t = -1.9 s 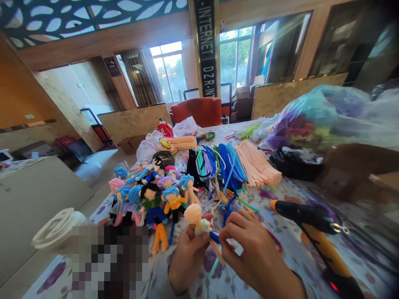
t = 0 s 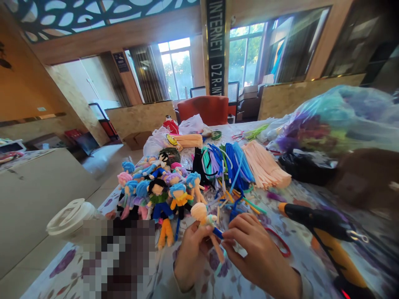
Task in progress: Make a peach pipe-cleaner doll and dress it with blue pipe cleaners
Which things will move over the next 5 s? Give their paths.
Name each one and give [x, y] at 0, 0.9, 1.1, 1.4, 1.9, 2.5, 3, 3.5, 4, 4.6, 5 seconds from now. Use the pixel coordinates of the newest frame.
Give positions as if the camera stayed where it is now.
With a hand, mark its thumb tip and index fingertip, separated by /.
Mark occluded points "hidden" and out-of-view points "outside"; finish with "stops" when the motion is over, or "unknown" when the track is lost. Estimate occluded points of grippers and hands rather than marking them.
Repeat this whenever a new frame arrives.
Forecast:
peach pipe-cleaner doll: [209, 223] [211, 223] [214, 224] [215, 225] [194, 210] [208, 219] [206, 219] [217, 225] [219, 224] [223, 222] [216, 224]
left hand: [213, 226]/[213, 223] [215, 227]/[214, 223] [217, 227]/[217, 223] [220, 228]/[221, 222] [197, 211]/[195, 203] [208, 219]/[209, 211] [206, 218]/[206, 212] [216, 225]/[214, 221] unknown
right hand: [226, 238]/[225, 245] [236, 236]/[230, 235] [237, 238]/[228, 237] [233, 237]/[226, 242] [236, 242]/[228, 232] [229, 224]/[216, 231] [226, 243]/[213, 236] [224, 239]/[221, 241] [228, 234]/[225, 239] [229, 232]/[226, 234] [225, 233]/[224, 229]

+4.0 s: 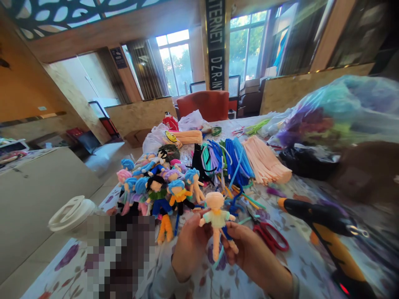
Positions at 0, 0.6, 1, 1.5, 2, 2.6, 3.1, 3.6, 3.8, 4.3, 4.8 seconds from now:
peach pipe-cleaner doll: [217, 219] [221, 218] [214, 219] [207, 231] [211, 225] [216, 225] [215, 223] [211, 220] [209, 218] [210, 217] [204, 213]
right hand: [226, 229]/[222, 234] [227, 227]/[223, 229] [223, 229]/[222, 224] [229, 245]/[226, 235] [227, 234]/[223, 231] [223, 231]/[227, 237] [225, 229]/[226, 235] [224, 230]/[229, 241] [224, 227]/[228, 238] [223, 228]/[226, 233] [232, 213]/[228, 218]

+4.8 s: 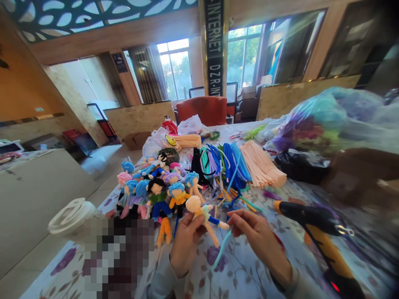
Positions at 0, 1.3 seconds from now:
left hand: [207, 215]/[207, 209] [202, 223]/[202, 218]
right hand: [230, 215]/[227, 220] [326, 241]/[340, 236]

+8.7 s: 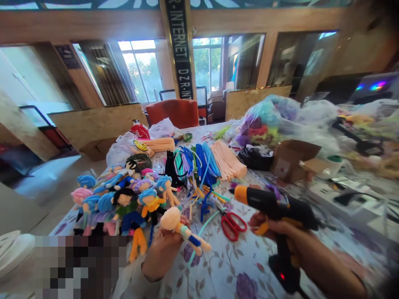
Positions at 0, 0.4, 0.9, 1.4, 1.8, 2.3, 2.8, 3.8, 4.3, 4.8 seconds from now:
peach pipe-cleaner doll: hidden [171, 222] [172, 222] [173, 227] [177, 228] [184, 227] [184, 232] stops
black and yellow glue gun: [281, 213] [277, 192] [270, 193] [261, 195] stops
short blue pipe cleaner piece: hidden hidden hidden hidden hidden [206, 210] [200, 226] [199, 236] stops
right hand: [266, 221]/[256, 223] [263, 196]/[267, 203] unknown

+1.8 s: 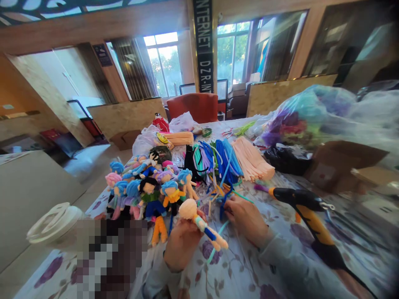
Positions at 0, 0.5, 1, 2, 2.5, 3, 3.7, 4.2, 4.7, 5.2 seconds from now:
peach pipe-cleaner doll: [199, 222] [206, 222] [206, 227] [210, 228] [210, 229] [208, 229] [206, 226] [205, 226] [204, 229] [206, 215]
short blue pipe cleaner piece: hidden [227, 208] [224, 224] [223, 235] [223, 237] [222, 236] [219, 234] [219, 233] [219, 234] [217, 224]
left hand: [198, 224]/[196, 215] [210, 227]/[206, 216] [214, 230]/[208, 223] [216, 234]/[209, 226] [217, 236]/[212, 228] [214, 235]/[212, 228] [213, 233]/[207, 222] [212, 231]/[204, 225] [211, 233]/[204, 225] [211, 220]/[206, 206]
right hand: [229, 210]/[227, 213] [234, 209]/[232, 213] [231, 223]/[231, 231] [227, 229]/[229, 238] [225, 230]/[228, 241] [226, 231]/[223, 240] [229, 233]/[224, 239] [225, 238]/[225, 239] [230, 236]/[226, 233] [228, 227]/[221, 224]

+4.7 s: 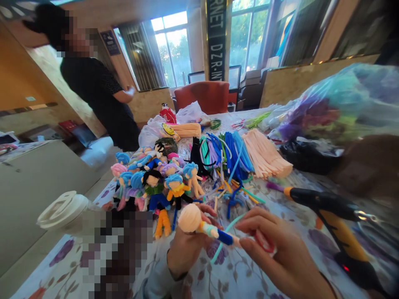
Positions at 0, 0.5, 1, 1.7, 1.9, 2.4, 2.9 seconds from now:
peach pipe-cleaner doll: [209, 230] [211, 213] [207, 216] [211, 217] [212, 216] [218, 220] [217, 220]
short blue pipe cleaner piece: [225, 237] [223, 225] [222, 227] [224, 229] [223, 226] [226, 229] hidden
left hand: [216, 235]/[209, 225] [216, 220]/[211, 203] [222, 224]/[209, 207] [225, 227]/[215, 207] [224, 227]/[212, 204] [221, 231]/[212, 202] [218, 226]/[212, 205]
right hand: [238, 241]/[234, 237] [236, 230]/[228, 226] [231, 234]/[230, 230] [232, 230]/[233, 240] [230, 228]/[230, 234] [231, 225]/[230, 228] [229, 227]/[231, 232]

